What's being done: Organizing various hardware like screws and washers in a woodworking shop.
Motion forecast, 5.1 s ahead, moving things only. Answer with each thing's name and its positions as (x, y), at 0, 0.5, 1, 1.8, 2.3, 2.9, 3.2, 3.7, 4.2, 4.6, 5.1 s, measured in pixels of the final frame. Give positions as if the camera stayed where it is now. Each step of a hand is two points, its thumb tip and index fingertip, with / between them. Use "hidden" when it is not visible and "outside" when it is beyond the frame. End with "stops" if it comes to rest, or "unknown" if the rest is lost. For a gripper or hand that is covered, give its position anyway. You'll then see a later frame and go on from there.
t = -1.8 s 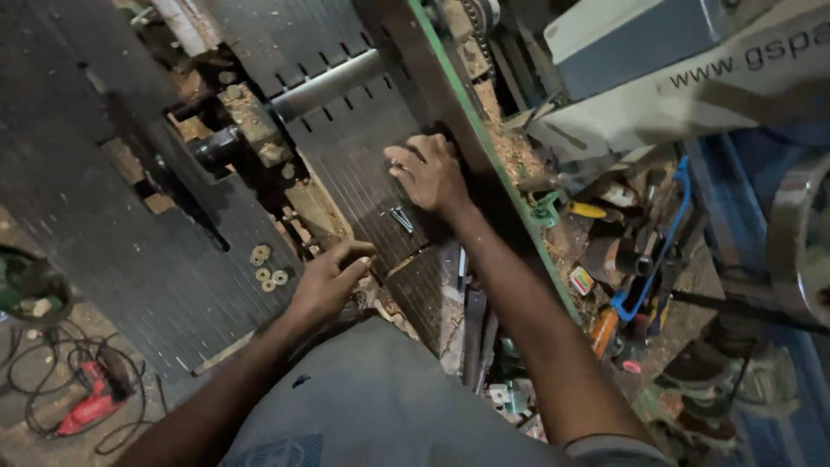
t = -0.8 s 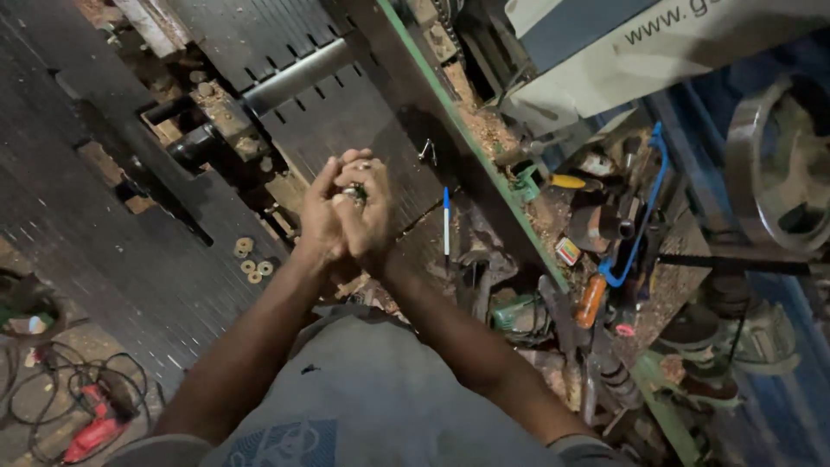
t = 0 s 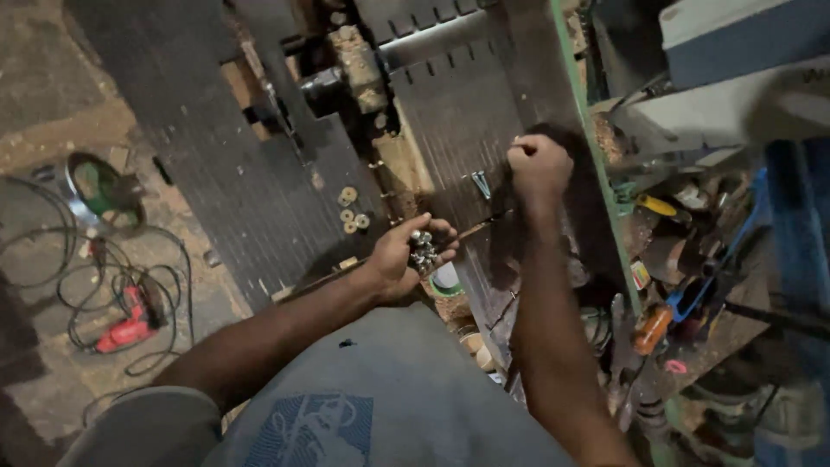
handful of metal screws: (423, 252) (367, 347) (314, 423) (196, 413) (226, 351) (258, 305) (260, 303) (255, 306) (251, 302) (264, 303) (182, 355)
metal washer: (349, 193) (349, 193) (349, 193) (349, 193) (349, 193) (380, 196) (396, 197) hidden hidden hidden hidden
metal washer: (344, 200) (344, 200) (344, 200) (344, 200) (344, 200) (344, 200) (344, 200) (341, 186) (398, 211) hidden hidden
left hand: (424, 214)/(443, 226) (349, 317)/(361, 335) (288, 397)/(305, 409) (180, 381)/(194, 396) (202, 315)/(221, 334) (237, 269)/(256, 285) (238, 269)/(256, 284) (232, 271)/(251, 287) (228, 270)/(249, 285) (239, 270)/(258, 285) (134, 343)/(156, 344)
right hand: (516, 152)/(518, 143) (385, 233)/(379, 220) (365, 240)/(370, 226) (349, 231)/(361, 222) (373, 191)/(377, 192) (342, 207)/(361, 203) (383, 186)/(389, 193) (335, 188)/(340, 175) (384, 195)/(384, 196) (343, 224)/(350, 216) (263, 292)/(259, 298)

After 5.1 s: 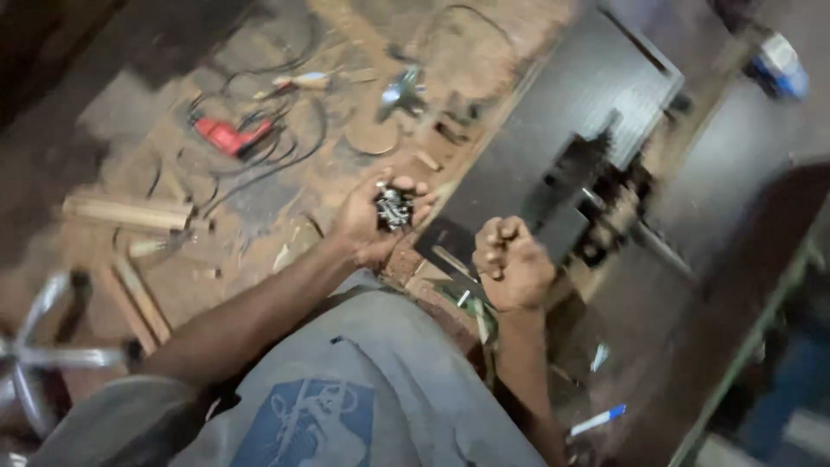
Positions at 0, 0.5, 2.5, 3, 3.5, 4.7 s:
handful of metal screws: (393, 206) (180, 323) hidden hidden (191, 316) (191, 316)
left hand: (386, 169)/(402, 185) (131, 294)/(165, 314) (180, 313)/(185, 308) (170, 308)/(175, 317) (109, 276)/(109, 277) (120, 285)/(117, 282)
right hand: (520, 243)/(512, 242) (235, 210)/(238, 237) (193, 288)/(193, 288) (175, 297)/(175, 294) (181, 309)/(188, 305) (172, 283)/(173, 279)

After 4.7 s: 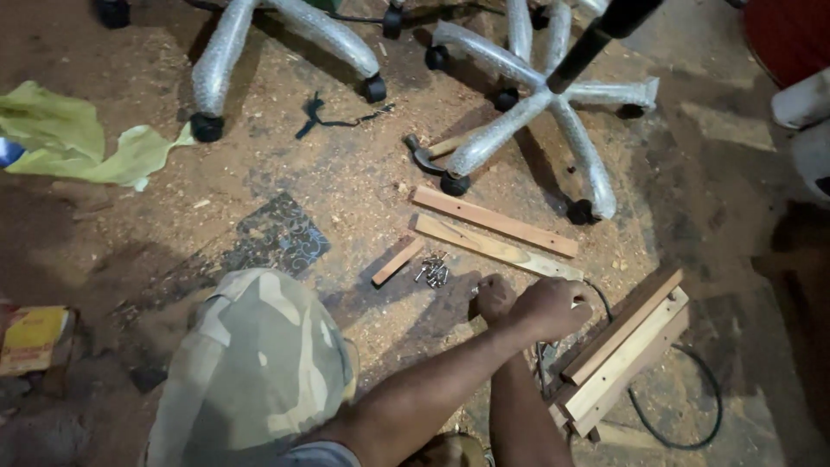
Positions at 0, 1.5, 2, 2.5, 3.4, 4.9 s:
claw hammer with wooden handle: (438, 149) (438, 149) (438, 149) (438, 149) (438, 149) outside

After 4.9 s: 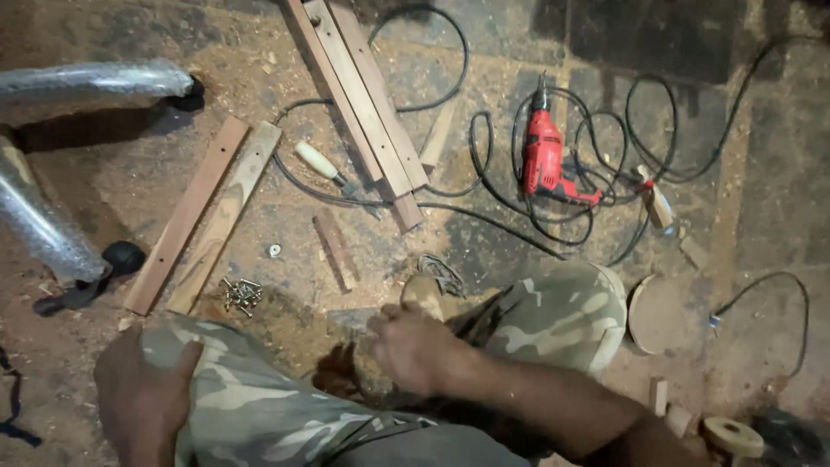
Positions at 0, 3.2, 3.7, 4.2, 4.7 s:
claw hammer with wooden handle: (421, 293) hidden (511, 354) (469, 324) (461, 317)
pale drilled wooden slat: (358, 96) (358, 96) (358, 96) (358, 96) (361, 130)
left hand: (201, 344)/(134, 327) outside outside outside (133, 370)/(144, 355)

